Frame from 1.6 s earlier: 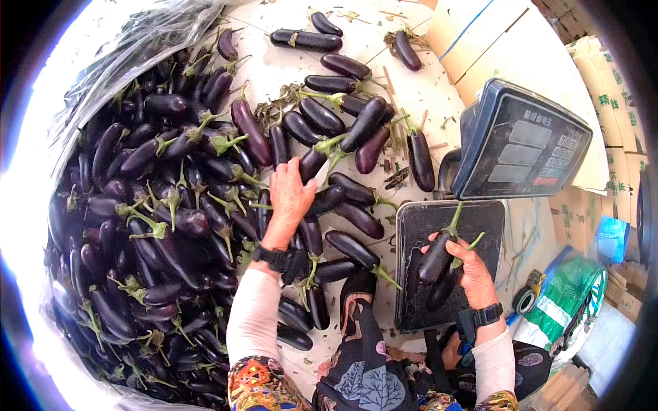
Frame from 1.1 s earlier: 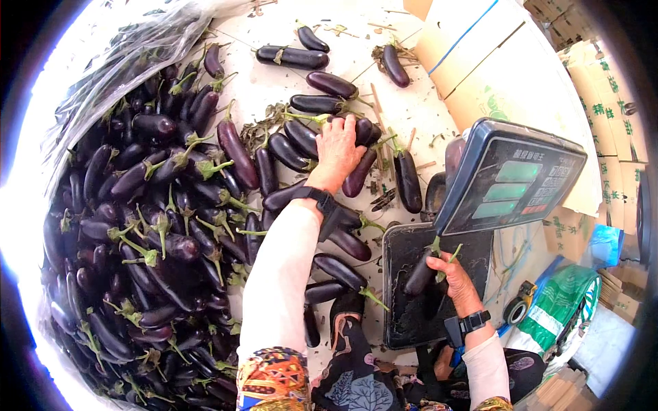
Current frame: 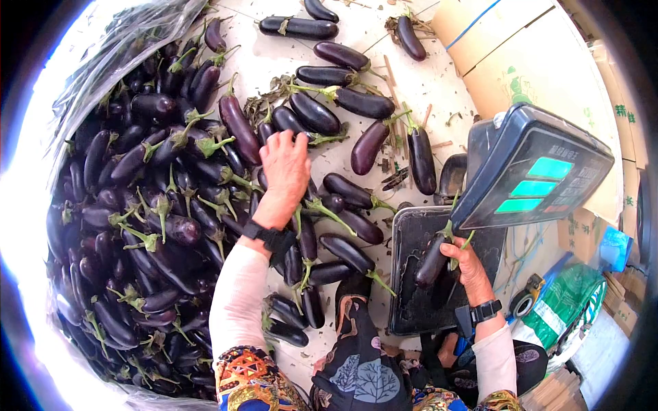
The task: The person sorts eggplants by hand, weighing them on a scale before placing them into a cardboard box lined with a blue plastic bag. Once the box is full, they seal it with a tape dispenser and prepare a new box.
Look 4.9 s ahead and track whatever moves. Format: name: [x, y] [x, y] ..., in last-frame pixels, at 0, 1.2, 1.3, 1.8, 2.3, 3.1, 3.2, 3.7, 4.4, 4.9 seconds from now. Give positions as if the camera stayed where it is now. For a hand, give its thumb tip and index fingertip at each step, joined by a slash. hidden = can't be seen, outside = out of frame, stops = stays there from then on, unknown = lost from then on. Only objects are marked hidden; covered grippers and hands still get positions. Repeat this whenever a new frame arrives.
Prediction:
pair of purple eggplants: [438, 268] [441, 277] [448, 281] [529, 326] hidden hidden hidden hidden hidden hidden
dark purple eggplant: [291, 124] [329, 188] [336, 181] hidden hidden hidden hidden hidden hidden hidden
cardboard box with green print: hidden hidden hidden hidden hidden hidden hidden [588, 180] [595, 238] [576, 276]
left hand: [307, 160]/[302, 137] [307, 164]/[302, 155] [316, 175]/[303, 157] [354, 287]/[353, 275] [362, 305]/[359, 294] [340, 312]/[337, 296] [339, 317]/[334, 302] [335, 316]/[333, 306] [389, 307]/[391, 290] [510, 339]/[524, 321]
right hand: [443, 247]/[433, 244] [452, 249]/[433, 238] [459, 256]/[441, 243] [550, 314]/[544, 309] [558, 358]/[558, 351] [621, 233]/[610, 221] [622, 207]/[610, 194] [614, 174]/[610, 163] [610, 256]/[614, 251] [580, 285]/[583, 279]

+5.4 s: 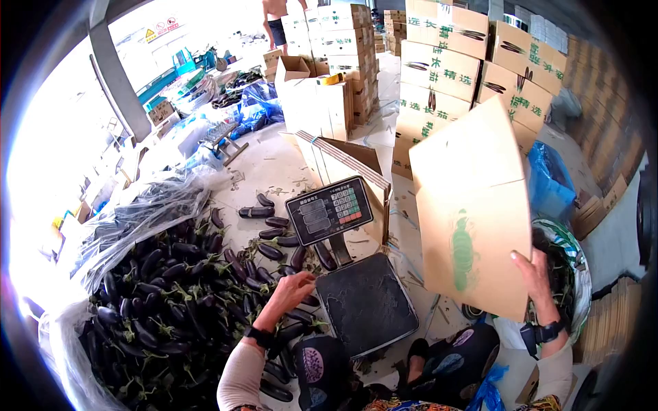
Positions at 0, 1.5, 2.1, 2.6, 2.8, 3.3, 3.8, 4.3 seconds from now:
cardboard box with green print: [473, 211] [381, 310] [376, 306] [372, 304] [377, 303] [369, 297] [369, 302] [367, 297]
left hand: [312, 287]/[313, 277] [304, 269]/[306, 241] [344, 297]/[346, 266] [308, 307]/[305, 283] [322, 276]/[309, 254] [318, 277]/[306, 260] [312, 274]/[316, 267] [330, 256]/[330, 250]
right hand: [515, 255]/[511, 247] [438, 289]/[445, 288] [404, 271]/[402, 262] [359, 306]/[344, 282] [366, 288]/[357, 277] [463, 257]/[460, 252] [381, 293]/[394, 264] [382, 312]/[384, 280]

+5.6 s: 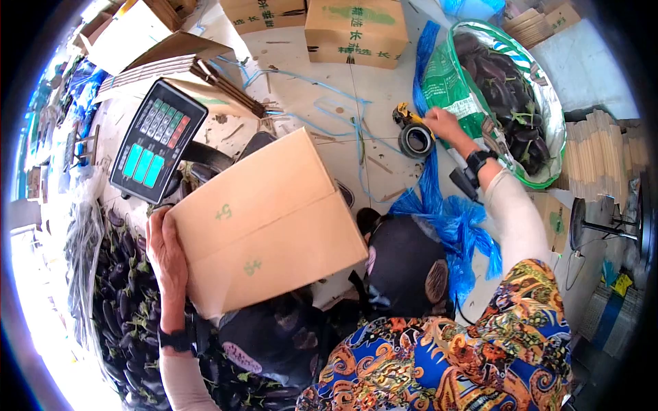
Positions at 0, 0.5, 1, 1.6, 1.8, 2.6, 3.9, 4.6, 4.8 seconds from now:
yellow tape dispenser: [413, 134] [403, 134] [398, 86] [107, 398] [134, 331] [128, 350] [121, 345] [133, 343] [131, 346]
left hand: [167, 216]/[171, 211] [164, 217]/[170, 213] [168, 216]/[172, 210] [176, 222]/[175, 209] [169, 222]/[167, 209] [166, 225]/[167, 217] [188, 277]/[181, 237] [177, 229]/[192, 220] [177, 230]/[191, 227]
right hand: [421, 121]/[427, 119] [414, 140]/[416, 126] [411, 86]/[397, 72] [257, 253]/[226, 132] [227, 254]/[202, 204] [212, 273]/[175, 235] [210, 263]/[181, 215] [225, 259]/[206, 210] [219, 264]/[196, 210]

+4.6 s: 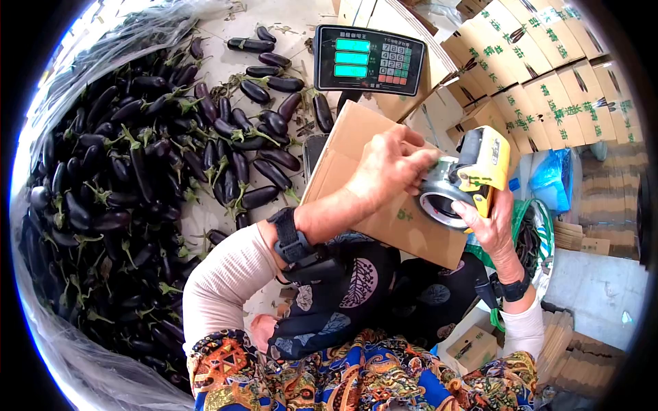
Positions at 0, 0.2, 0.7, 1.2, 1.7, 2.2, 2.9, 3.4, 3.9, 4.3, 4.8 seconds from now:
cardboard box with green print: [382, 190] [382, 190] [382, 190] [382, 190] [373, 188] [381, 192] [374, 192] [407, 193] [425, 195] [437, 197] [444, 198]
yellow tape dispenser: [465, 180] [461, 178] [442, 170] [430, 173] [427, 176] [426, 174] [428, 167] [501, 223] [486, 231] [458, 237] [466, 231]
left hand: [433, 149]/[424, 153] [421, 146]/[418, 155] [306, 102]/[306, 106] [255, 118]/[256, 127] [318, 153]/[314, 152] [311, 171]/[309, 172] [380, 128]/[376, 101] [367, 136]/[376, 124] [383, 128]/[377, 106] stops
right hand: [456, 205]/[474, 174] [452, 203]/[473, 167] [437, 204]/[466, 165] [437, 205]/[459, 166] [436, 208]/[453, 169] [435, 205]/[449, 170] [437, 199]/[454, 164] [497, 246]/[513, 219] [478, 248]/[494, 226] [448, 251]/[461, 233] [436, 227]/[441, 217]

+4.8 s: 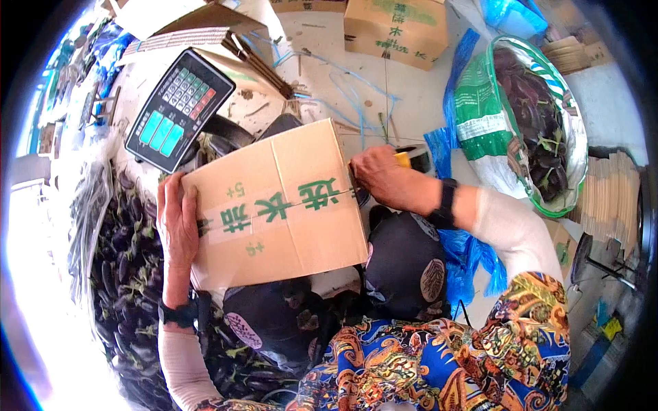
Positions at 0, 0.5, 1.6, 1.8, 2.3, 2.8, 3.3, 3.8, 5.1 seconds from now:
cardboard box with green print: [276, 206] [285, 187] [240, 209] [213, 227] [155, 305] [208, 268] [253, 222] [251, 228] [307, 248]
yellow tape dispenser: [409, 160] [417, 137] stops
left hand: [188, 189]/[182, 172] [183, 186]/[177, 168] [164, 191]/[187, 196] [150, 214]/[176, 211] [153, 215]/[181, 201] [209, 215]/[213, 199] [221, 214]/[194, 195] [262, 214]/[244, 199] [249, 278]/[236, 236]
right hand: [376, 177]/[367, 167] [380, 107]/[382, 92] [330, 125]/[320, 136] [318, 130]/[308, 140] [280, 267]/[257, 245] [269, 186]/[250, 134] [339, 131]/[360, 101] [310, 169]/[313, 164] [463, 249]/[467, 241]

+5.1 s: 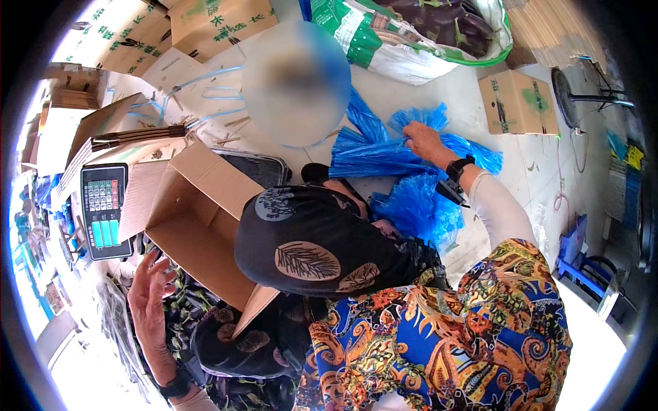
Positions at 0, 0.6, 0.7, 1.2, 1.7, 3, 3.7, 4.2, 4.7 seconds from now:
blue plastic bag: [396, 154] [324, 160] [278, 178] [121, 403] [173, 285] [179, 288] [205, 305] [204, 274] [183, 247]
left hand: [157, 272]/[154, 251] [293, 194]/[266, 90] [269, 191]/[262, 149] unknown
right hand: [407, 145]/[407, 135] [318, 142]/[303, 128] [277, 180]/[244, 134] [137, 131]/[147, 128] [204, 243]/[206, 239] [125, 270]/[138, 245] [172, 303]/[159, 283] [208, 152]/[200, 154] [203, 74]/[212, 82]

